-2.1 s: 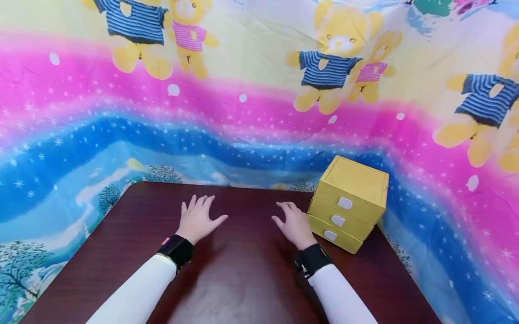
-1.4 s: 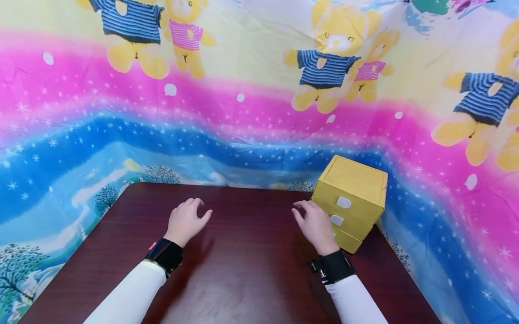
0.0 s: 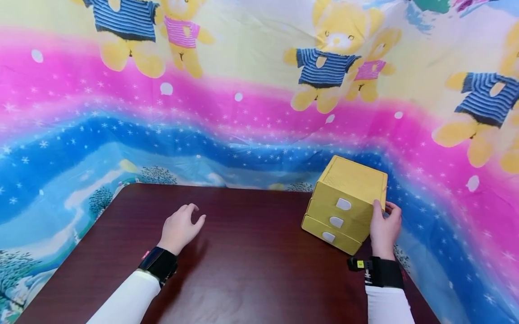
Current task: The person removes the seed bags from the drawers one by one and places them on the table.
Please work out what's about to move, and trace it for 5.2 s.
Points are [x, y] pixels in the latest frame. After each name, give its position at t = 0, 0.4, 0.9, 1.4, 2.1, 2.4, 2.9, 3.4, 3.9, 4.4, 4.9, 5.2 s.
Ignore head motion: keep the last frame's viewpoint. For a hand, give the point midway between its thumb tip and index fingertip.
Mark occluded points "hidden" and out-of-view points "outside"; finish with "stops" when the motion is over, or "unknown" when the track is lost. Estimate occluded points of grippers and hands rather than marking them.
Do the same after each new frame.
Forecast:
yellow three-drawer cabinet: [344, 203] [344, 203] [338, 202] [323, 200] [303, 197] [294, 196] [281, 195] [274, 195] [265, 194] [261, 194] stops
yellow drawer with white handle: [344, 203] [344, 203] [338, 202] [323, 201] [303, 199] [294, 199] [281, 198] [274, 198] [265, 199] [261, 199] stops
left hand: [201, 216] [201, 216] [200, 214] [195, 212] [200, 210] [209, 207] [227, 206] [236, 200] [235, 195] [229, 197] [227, 196] [225, 196]
right hand: [386, 203] [384, 202] [377, 199] [360, 195] [337, 190] [328, 189] [314, 187] [306, 186] [297, 185] [292, 185] stops

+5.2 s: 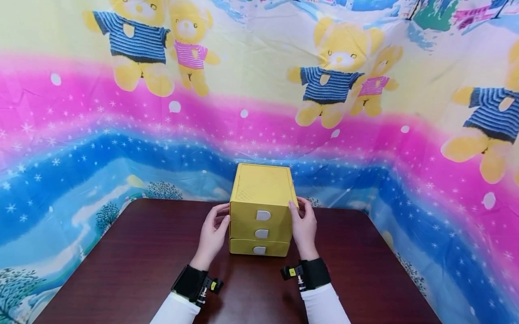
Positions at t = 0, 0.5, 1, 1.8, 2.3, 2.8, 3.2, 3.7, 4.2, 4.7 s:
yellow drawer with white handle: [262, 215] [262, 215] [262, 215] [262, 215] [263, 214] [262, 214] [263, 216] [264, 221] [264, 226] [265, 231]
right hand: [294, 200] [294, 200] [294, 199] [295, 198] [265, 218] [264, 218] [264, 221] [265, 231] [267, 242] [267, 252]

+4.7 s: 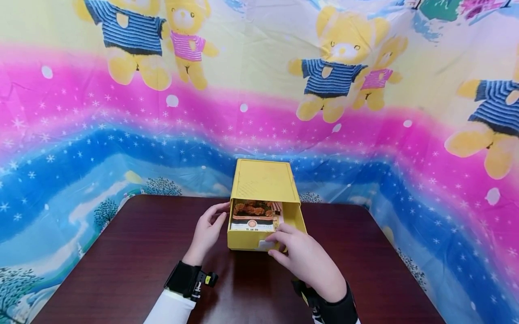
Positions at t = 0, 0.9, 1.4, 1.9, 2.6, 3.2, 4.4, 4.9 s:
brown and white seed bag: [254, 215] [254, 215] [254, 215] [254, 215] [254, 215] [249, 218] [257, 215] [275, 200]
right hand: [268, 250] [269, 255] [277, 245] [284, 228] [265, 231] [272, 232] [276, 226] [289, 205]

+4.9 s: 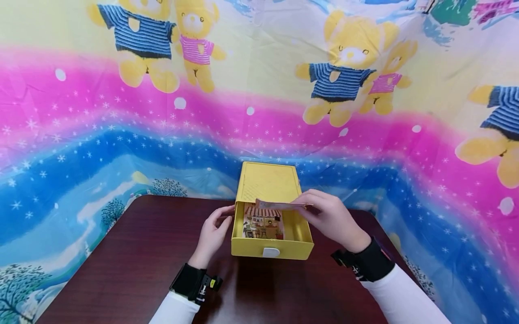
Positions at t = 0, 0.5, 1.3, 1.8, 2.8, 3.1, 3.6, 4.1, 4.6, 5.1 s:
brown and white seed bag: [281, 205] [324, 181] [327, 211] [320, 226] [317, 240] [316, 242] stops
right hand: [294, 210] [344, 189] [338, 214] [329, 228] [323, 245] [321, 247] [317, 250] [315, 254] stops

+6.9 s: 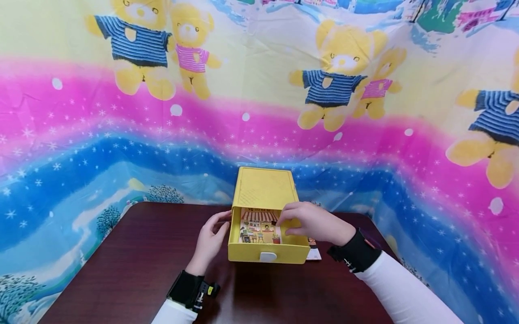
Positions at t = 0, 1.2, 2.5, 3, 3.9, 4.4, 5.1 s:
seed bag with striped awning picture: [260, 226] [256, 225] [259, 225] [258, 223] [271, 210] [274, 205] [291, 191]
right hand: [282, 234] [272, 240] [268, 239] [269, 233] [284, 213] [292, 206] [314, 192]

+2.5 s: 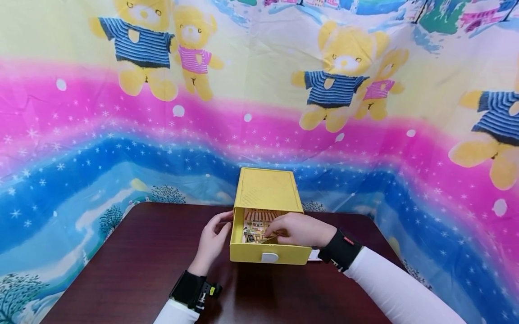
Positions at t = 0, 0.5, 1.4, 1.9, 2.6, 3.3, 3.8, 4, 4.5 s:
seed bag with striped awning picture: [260, 226] [260, 223] [272, 211] [275, 206] [293, 191] [313, 180] [326, 182] [329, 183] [326, 200]
right hand: [270, 239] [271, 234] [285, 213] [294, 206] [315, 193] [335, 184] [345, 186] [347, 189] [340, 204]

